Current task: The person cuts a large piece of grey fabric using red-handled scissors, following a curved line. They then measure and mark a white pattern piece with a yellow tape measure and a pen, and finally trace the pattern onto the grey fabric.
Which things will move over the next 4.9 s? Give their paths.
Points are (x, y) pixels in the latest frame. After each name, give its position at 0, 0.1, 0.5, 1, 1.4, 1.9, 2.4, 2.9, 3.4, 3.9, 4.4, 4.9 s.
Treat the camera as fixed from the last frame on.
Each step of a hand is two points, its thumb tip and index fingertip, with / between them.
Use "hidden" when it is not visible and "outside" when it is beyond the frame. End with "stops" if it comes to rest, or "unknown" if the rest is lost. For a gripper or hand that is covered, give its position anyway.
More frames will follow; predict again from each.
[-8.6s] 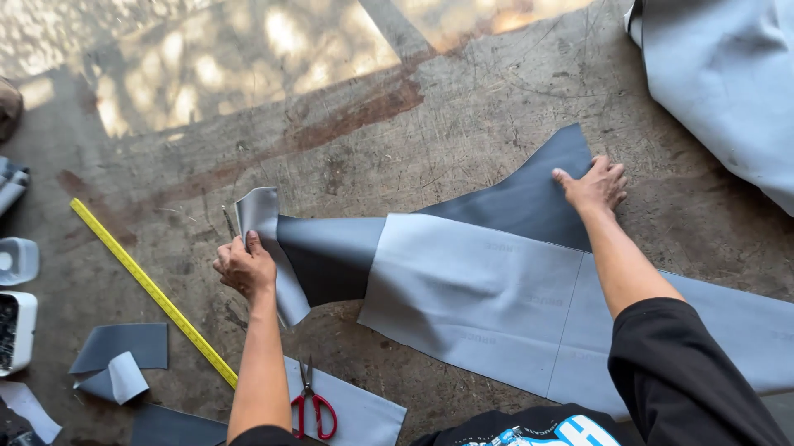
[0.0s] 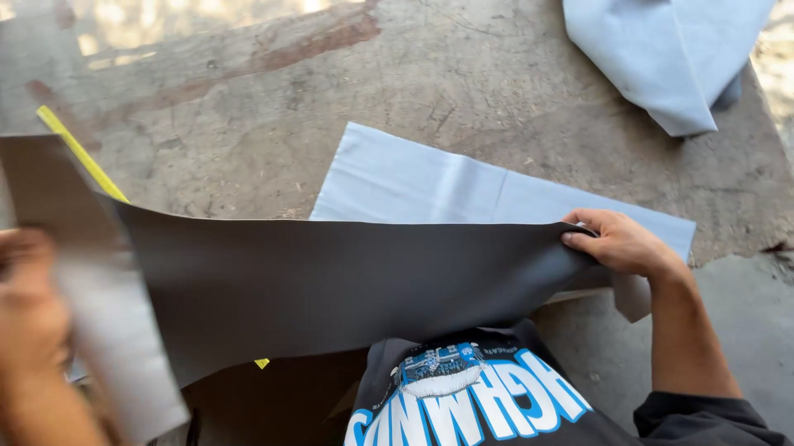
dark grey fabric piece with curved edge: (341, 287) (381, 271) (459, 231) (466, 228) (470, 232) (472, 237) (434, 233) (469, 234) (475, 234) (462, 238) (432, 233) (392, 240)
long light grey fabric panel: (490, 198) (490, 198) (490, 198) (490, 198) (508, 179) (508, 187) (450, 171) (484, 174) (486, 174) (478, 176) (442, 178) (414, 183)
pen: hidden hidden (255, 196) (281, 215) (292, 202) (292, 213) (251, 322) (280, 307) (307, 294) (295, 297) (244, 290) (248, 280)
right hand: (566, 237)/(558, 238) (578, 237)/(574, 243) (594, 232)/(623, 207) (605, 281)/(655, 311) (613, 281)/(613, 297) (621, 270)/(653, 281) (598, 194)/(617, 195) (638, 210)/(667, 218) (638, 191)/(659, 185) (616, 174)/(629, 168) (602, 219)/(646, 197) (564, 236)/(570, 228)

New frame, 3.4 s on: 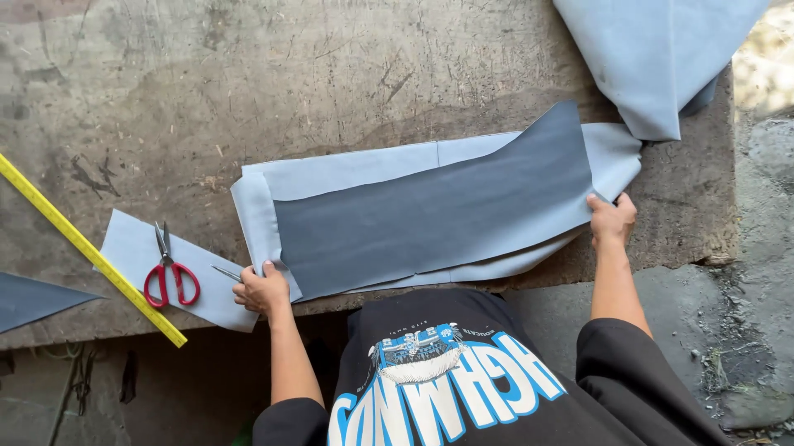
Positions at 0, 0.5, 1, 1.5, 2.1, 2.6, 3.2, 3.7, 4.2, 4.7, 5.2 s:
dark grey fabric piece with curved edge: (416, 223) (401, 228) (367, 222) (327, 221) (338, 211) (351, 212) (379, 215) (383, 218) (380, 218) (373, 220) (369, 219)
long light grey fabric panel: (437, 155) (427, 157) (386, 157) (359, 153) (372, 136) (372, 136) (377, 141) (375, 145) (377, 145) (367, 148) (367, 148)
pen: (228, 274) (214, 276) (151, 268) (155, 258) (160, 245) (162, 237) (153, 246) (166, 245) (149, 248) (140, 199) (134, 170)
left hand: (269, 262)/(254, 270) (252, 269)/(239, 271) (195, 256)/(185, 259) (162, 246)/(151, 248) (220, 244)/(182, 244) (202, 244)/(197, 244) (186, 250)/(186, 248) (183, 249)/(184, 248) (184, 244)/(181, 244) (180, 206)/(172, 203) (181, 173)/(168, 175)
right hand: (586, 195)/(607, 191) (568, 176)/(582, 171) (544, 224)/(591, 208) (507, 231)/(514, 223) (489, 195)/(527, 195) (504, 202)/(532, 197) (558, 213)/(576, 220) (564, 216)/(575, 222) (570, 217)/(586, 221) (461, 205)/(483, 184) (428, 179)/(434, 161)

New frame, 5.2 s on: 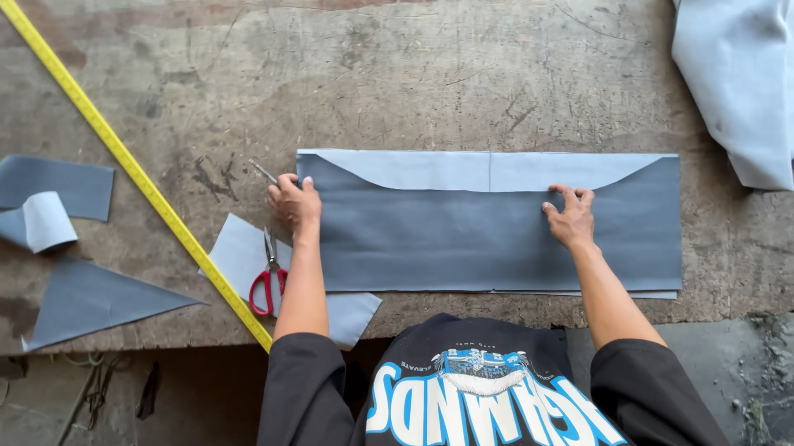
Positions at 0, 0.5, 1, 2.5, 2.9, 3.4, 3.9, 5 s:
dark grey fabric piece with curved edge: (489, 240) (486, 238) (493, 237) (480, 222) (483, 225) (488, 230) (486, 233) (488, 239)
pen: (266, 173) (258, 168) (265, 170) (263, 150) (262, 150) (259, 151) (265, 190) (267, 212)
left hand: (306, 181)/(294, 181) (298, 179)/(290, 180) (300, 176)/(294, 178) (300, 154)/(293, 159) (297, 157)/(291, 157) (299, 153)/(292, 158) (302, 206)/(293, 205) (308, 220)/(294, 216)
right hand: (544, 206)/(551, 189) (554, 200)/(559, 196) (553, 198)/(560, 193) (503, 223)/(515, 206) (503, 225)/(516, 206) (504, 225)/(517, 207) (503, 225)/(517, 206) (624, 263)/(653, 256)

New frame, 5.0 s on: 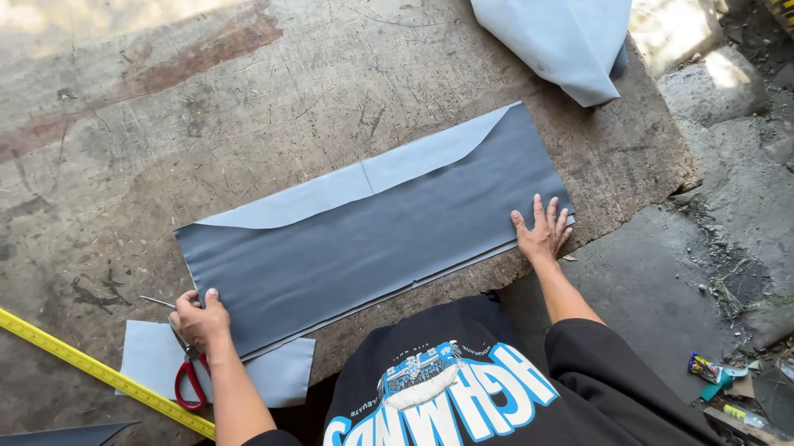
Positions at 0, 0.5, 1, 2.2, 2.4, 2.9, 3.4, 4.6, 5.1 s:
dark grey fabric piece with curved edge: (388, 239) (396, 238) (446, 218) (425, 199) (425, 200) (427, 201) (421, 199) (401, 206) (400, 219)
pen: (161, 302) (172, 288) (420, 138) (461, 113) (458, 112) (461, 112) (460, 109) (450, 110) (399, 218)
left hand: (212, 292)/(194, 294) (223, 284)/(208, 281) (438, 163)/(435, 157) (480, 138)/(473, 140) (478, 137)/(471, 139) (480, 137)/(473, 139) (484, 136)/(476, 135) (478, 131)/(474, 129) (433, 228)/(420, 217)
right hand: (514, 211)/(537, 195) (567, 209)/(576, 197) (572, 220)/(577, 208) (573, 213)/(575, 207) (573, 212)/(575, 207) (573, 210)/(576, 205) (572, 210)/(574, 204) (559, 200)/(571, 201) (564, 207)/(576, 204)

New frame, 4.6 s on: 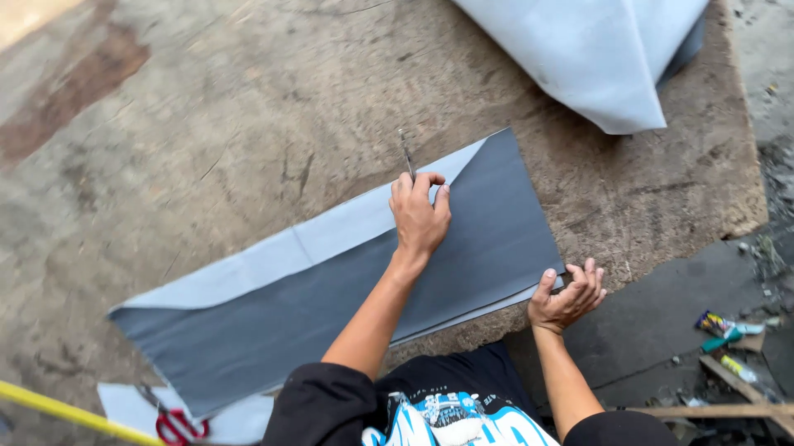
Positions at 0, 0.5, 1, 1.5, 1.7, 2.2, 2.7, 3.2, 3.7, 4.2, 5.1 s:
dark grey fabric piece with curved edge: (337, 310) (333, 336) (325, 357) (330, 336) (335, 327) (338, 319) (338, 320) (339, 321) (339, 321) (334, 317) (327, 312)
pen: (407, 157) (333, 329) (229, 419) (165, 402) (176, 391) (176, 380) (172, 382) (174, 386) (177, 384) (145, 403) (102, 313)
left hand: (445, 190)/(439, 187) (374, 342)/(360, 324) (249, 410)/(244, 404) (175, 402)/(174, 401) (189, 389)/(182, 392) (193, 378)/(190, 383) (190, 382)/(189, 385) (184, 389)/(184, 390) (188, 387)/(189, 389) (147, 404)/(155, 402) (105, 316)/(103, 311)
right hand: (550, 271)/(567, 269) (556, 277)/(572, 277) (487, 271)/(496, 254) (458, 270)/(479, 240) (455, 270)/(476, 242) (450, 271)/(476, 244) (436, 262)/(476, 242) (436, 262)/(473, 236) (429, 280)/(470, 247) (362, 331)/(368, 311) (290, 357)/(292, 331)

